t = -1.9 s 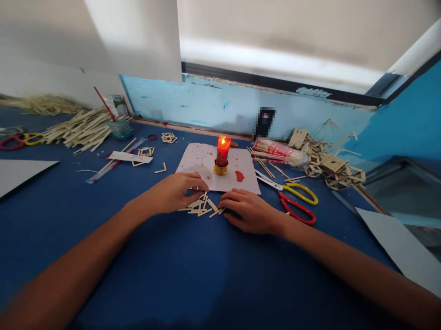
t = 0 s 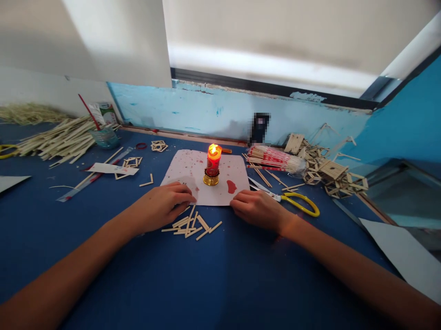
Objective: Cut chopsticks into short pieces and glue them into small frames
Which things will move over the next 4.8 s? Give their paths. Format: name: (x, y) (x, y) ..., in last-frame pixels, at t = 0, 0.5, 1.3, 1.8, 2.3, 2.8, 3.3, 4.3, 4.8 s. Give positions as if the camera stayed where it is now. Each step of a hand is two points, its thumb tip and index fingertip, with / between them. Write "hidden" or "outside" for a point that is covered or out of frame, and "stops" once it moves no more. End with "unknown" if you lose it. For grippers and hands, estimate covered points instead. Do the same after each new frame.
left hand: (190, 203)/(197, 206) (193, 204)/(196, 206) (200, 205)/(196, 204) (198, 206)/(196, 206) (199, 207)/(197, 207) (199, 208)/(198, 207) (199, 209)/(198, 207) (179, 211)/(184, 212) (203, 237)/(206, 240)
right hand: (235, 205)/(237, 211) (252, 188)/(252, 180) (242, 186)/(234, 177) (238, 191)/(227, 181) (238, 191)/(227, 182) (244, 184)/(236, 171) (234, 183)/(229, 175) (248, 171)/(246, 173) (220, 233)/(219, 236)

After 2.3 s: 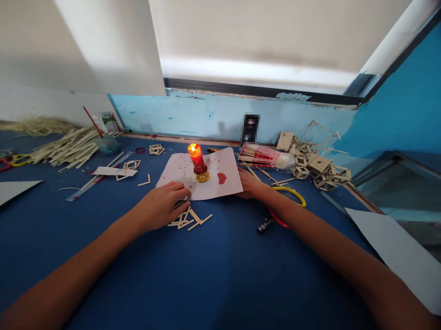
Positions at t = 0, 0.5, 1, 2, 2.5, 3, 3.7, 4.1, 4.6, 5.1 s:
left hand: (190, 202)/(189, 203) (190, 203)/(190, 202) (190, 204)/(190, 203) (171, 205)/(177, 206) (194, 228)/(197, 231) (206, 224)/(212, 225) (195, 218)/(198, 223) (201, 214)/(202, 219) (216, 218)/(220, 220) (194, 218)/(198, 224)
right hand: (230, 188)/(220, 180) (235, 181)/(228, 169) (227, 181)/(222, 174) (237, 169)/(237, 171) (209, 225)/(208, 227) (213, 228)/(213, 226) (215, 224)/(217, 225) (218, 223)/(216, 225) (223, 223)/(222, 221) (221, 221)/(214, 218)

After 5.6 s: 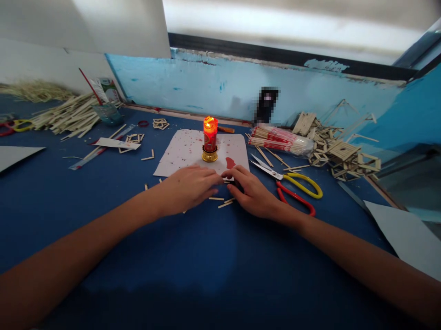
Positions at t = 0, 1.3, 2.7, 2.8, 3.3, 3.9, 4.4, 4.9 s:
short chopstick piece: hidden hidden (201, 194) (212, 202) stops
left hand: (213, 187)/(214, 189) (205, 176)/(208, 179) (195, 191)/(205, 192) (195, 187)/(204, 188) (195, 195)/(204, 196) (192, 194)/(195, 197) (189, 203)/(191, 209) (171, 191)/(176, 195)
right hand: (229, 186)/(220, 179) (222, 191)/(222, 183) (223, 194)/(221, 195) stops

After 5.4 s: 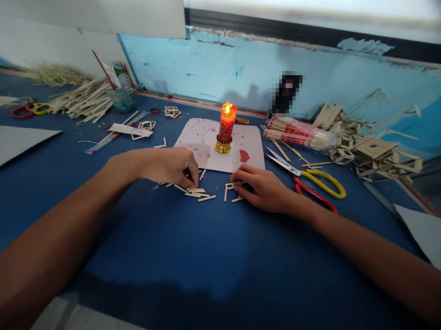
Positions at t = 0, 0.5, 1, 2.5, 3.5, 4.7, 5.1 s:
left hand: (191, 187)/(195, 191) (175, 182)/(182, 190) (186, 176)/(198, 180) (169, 173)/(177, 179) (197, 184)/(202, 190) (180, 174)/(189, 180) unknown
right hand: (237, 187)/(233, 186) (236, 187)/(233, 186) (236, 187)/(233, 186) (237, 187)/(233, 186) (234, 195)/(224, 193) (329, 161)/(319, 161) (308, 151)/(298, 152)

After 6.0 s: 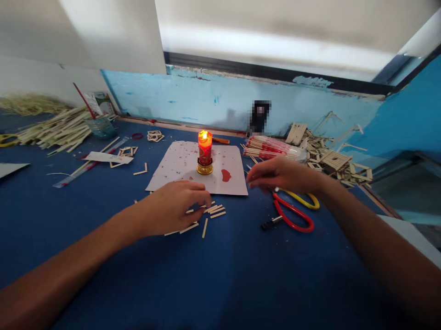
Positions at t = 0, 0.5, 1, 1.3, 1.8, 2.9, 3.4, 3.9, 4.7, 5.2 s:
short chopstick piece: (269, 192) (227, 223) (222, 220) (221, 220) (221, 220) hidden hidden hidden hidden hidden
left hand: (200, 208)/(202, 213) (214, 216)/(218, 222) (211, 223)/(222, 225) (210, 222)/(224, 226) (216, 220)/(222, 226) (216, 215)/(213, 224) (214, 215)/(213, 224) (213, 216)/(211, 225) (224, 208)/(227, 204) (241, 221)/(237, 238)
right hand: (254, 185)/(252, 186) (238, 226)/(233, 222) (230, 221)/(231, 222) (227, 220)/(230, 222) (225, 219)/(229, 220) (304, 175)/(303, 179) (310, 190)/(303, 194) (296, 175)/(294, 181) (296, 173)/(293, 177) (266, 219)/(253, 219)

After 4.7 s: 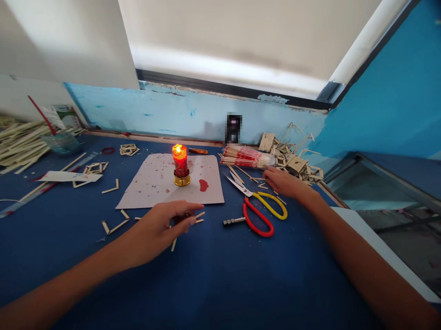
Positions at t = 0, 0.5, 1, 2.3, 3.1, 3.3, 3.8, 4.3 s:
red and yellow scissors: (249, 195) (249, 195) (249, 195) (249, 195) (252, 197) (252, 196) (259, 184) (250, 183)
long chopstick piece: hidden (218, 234) (218, 239) (217, 208) (211, 196) (219, 198) (215, 193) (255, 236)
short chopstick piece: hidden (204, 242) (208, 248) (207, 228) (202, 216) (203, 216) (196, 208) (235, 243)
left hand: (198, 219)/(203, 215) (211, 230)/(208, 248) (217, 244)/(219, 255) (214, 228)/(220, 234) (208, 219)/(213, 222) (204, 222)/(209, 223) (196, 218)/(200, 210) (237, 249)/(243, 254)
right hand: (267, 178)/(265, 182) (235, 225)/(224, 227) (232, 230)/(221, 230) (240, 208)/(242, 183) (257, 210)/(266, 205) (257, 212)/(267, 206) (256, 195)/(266, 193) (242, 192)/(251, 192)

